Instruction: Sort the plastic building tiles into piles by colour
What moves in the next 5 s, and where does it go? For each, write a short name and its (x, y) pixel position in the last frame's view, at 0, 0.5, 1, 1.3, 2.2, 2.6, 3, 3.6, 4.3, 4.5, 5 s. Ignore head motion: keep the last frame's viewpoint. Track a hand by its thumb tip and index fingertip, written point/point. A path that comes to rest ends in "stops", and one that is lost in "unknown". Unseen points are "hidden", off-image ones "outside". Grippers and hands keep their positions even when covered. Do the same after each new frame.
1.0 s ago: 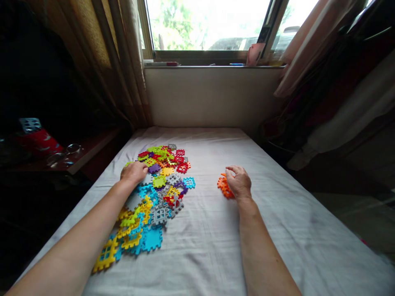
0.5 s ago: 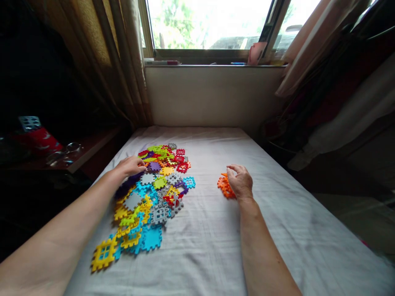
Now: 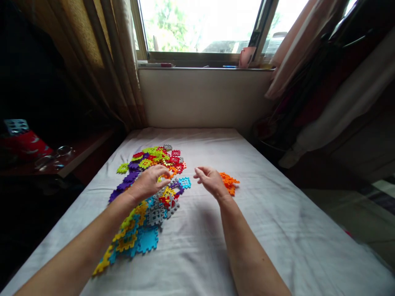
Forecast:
orange plastic tile: (171, 175) (229, 171) (225, 178) hidden hidden hidden hidden hidden hidden hidden hidden
orange plastic tile: hidden hidden hidden hidden (146, 163) (187, 172) (226, 166) (229, 178) hidden hidden hidden
orange plastic tile: hidden hidden hidden hidden hidden hidden hidden hidden (162, 165) (158, 166) (195, 172)
left hand: (171, 180)/(169, 179) (176, 181)/(178, 172) (151, 171)/(153, 167) (144, 167)/(141, 168) (142, 162)/(143, 163) (182, 173)/(183, 173) (181, 177)/(182, 172) (156, 169)/(157, 169) (160, 168)/(157, 166) (159, 170)/(156, 168) (191, 178)/(189, 175)
right hand: (196, 170)/(193, 172) (232, 169)/(230, 167) (244, 179)/(241, 177) (242, 177)/(241, 177) (239, 169)/(237, 168) (196, 173)/(195, 171) (229, 168)/(228, 165) (240, 179)/(237, 175) (242, 175)/(239, 172) (241, 174)/(238, 170) (245, 173)/(241, 169)

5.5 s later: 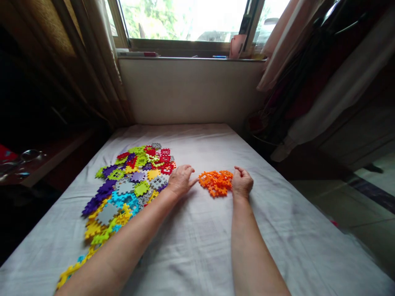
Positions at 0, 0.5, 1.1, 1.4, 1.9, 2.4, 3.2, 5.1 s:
orange plastic tile: hidden (170, 165) (197, 166) (214, 174) hidden hidden hidden hidden
pile of orange tiles: (217, 183) (217, 183) (217, 183) (217, 183) (217, 183) (217, 183) (217, 183) (214, 144)
left hand: (195, 179)/(193, 173) (165, 169)/(165, 168) (192, 171)/(193, 171) (213, 178)/(212, 176) (123, 191)/(125, 187) (86, 198)/(92, 194) (82, 188)/(91, 184) unknown
right hand: (236, 171)/(234, 167) (237, 171)/(234, 167) (237, 170)/(234, 166) (237, 170)/(234, 166) (233, 170)/(230, 164) (198, 187)/(208, 172) (124, 239)/(131, 203) (206, 145)/(214, 141)

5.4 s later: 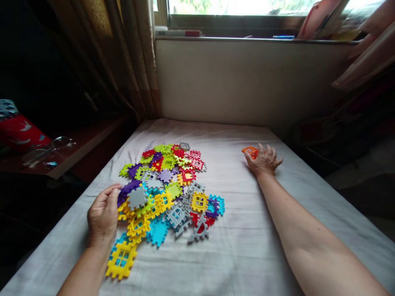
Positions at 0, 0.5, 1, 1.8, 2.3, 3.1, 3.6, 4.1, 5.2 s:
grey triangular tile: (199, 229) (199, 229) (199, 229) (195, 242) (216, 233) (242, 232) (249, 243) stops
grey window tile: (178, 215) (178, 215) (178, 215) (178, 215) (178, 215) (175, 232) (178, 258) (262, 226) (283, 261)
red triangular tile: hidden hidden hidden hidden (196, 244) (196, 244) (196, 244) (196, 244) outside
left hand: (117, 188)/(120, 186) (118, 187)/(124, 183) (119, 201)/(122, 192) (133, 232)/(135, 218) (146, 245)/(153, 234) (163, 249)/(167, 237) (167, 268)/(169, 248) (178, 272)/(183, 254) (179, 275)/(175, 241)
right hand: (248, 152)/(258, 145) (231, 184)/(230, 177) (206, 223)/(205, 212) (192, 250)/(200, 221) (223, 234)/(222, 229) (252, 226)/(244, 215) (187, 263)/(183, 249) (271, 223)/(270, 211) (190, 252)/(190, 229)

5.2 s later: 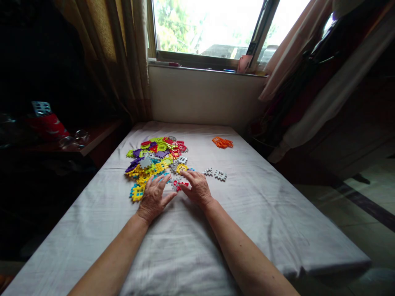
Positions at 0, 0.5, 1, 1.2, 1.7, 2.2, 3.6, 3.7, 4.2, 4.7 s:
grey triangular tile: (173, 184) (175, 183) (204, 176) (214, 173) (209, 170) hidden (213, 169) (213, 169) hidden hidden
grey plastic tile: (174, 167) (174, 167) (174, 167) (174, 167) (174, 167) (174, 167) (178, 167) (185, 167) (221, 170) (220, 169)
red triangular tile: (180, 185) (172, 182) stops
left hand: (174, 192)/(171, 175) (174, 193)/(173, 175) (176, 195)/(178, 182) (179, 200)/(181, 194) (175, 196)/(178, 192) (174, 194)/(176, 187) (170, 191)/(173, 187) stops
right hand: (179, 185)/(178, 174) (178, 191)/(175, 180) (195, 175)/(195, 173) (213, 174)/(213, 173) (202, 176)/(203, 171) (193, 170)/(193, 163) (177, 171)/(176, 168) (185, 169)/(182, 166) (224, 171)/(222, 170) (184, 175)/(183, 172)

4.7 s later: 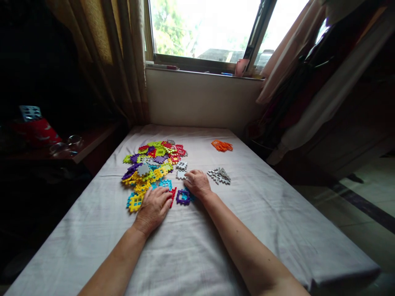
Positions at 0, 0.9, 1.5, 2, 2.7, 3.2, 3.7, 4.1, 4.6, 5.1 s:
solid grey square tile: (181, 175) (213, 175) (212, 175) (212, 175) (212, 175) (212, 175) hidden hidden hidden hidden
grey window tile: (181, 166) (181, 166) (182, 167) (220, 175) (222, 177) (221, 178) (224, 179) (224, 179) hidden hidden
solid grey square tile: hidden hidden hidden (182, 167) (182, 167) (182, 167) (182, 167) (180, 168) (218, 167) (217, 169)
right hand: (185, 181)/(184, 177) (221, 168)/(219, 164) (181, 170)/(182, 167) (217, 179)/(218, 174) (226, 185)/(225, 180) (228, 185)/(224, 179) (200, 175)/(197, 170) (182, 173)/(184, 173) (225, 167)/(222, 172) (225, 170)/(224, 166)

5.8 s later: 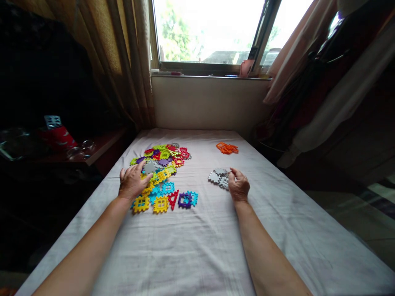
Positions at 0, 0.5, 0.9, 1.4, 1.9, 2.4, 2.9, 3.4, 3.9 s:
solid grey square tile: (148, 168) (201, 181) (222, 178) (224, 180) (224, 180) (224, 180) hidden hidden hidden
grey plastic tile: hidden hidden hidden (152, 163) (154, 165) (169, 167) (212, 171) (215, 176) (215, 176)
left hand: (151, 173)/(146, 162) (201, 190)/(197, 168) (163, 177)/(164, 172) (151, 175)/(152, 170) (158, 170)/(153, 167) (174, 171)/(168, 166) (215, 175)/(208, 168) (204, 176)/(202, 170) (156, 167)/(148, 166)
right hand: (231, 172)/(229, 168) (206, 177)/(204, 173) (228, 174)/(226, 172) (231, 176)/(229, 172) (232, 176)/(230, 172) (233, 175)/(231, 172) (225, 178)/(225, 174) (230, 175)/(227, 173) (229, 176)/(227, 174)

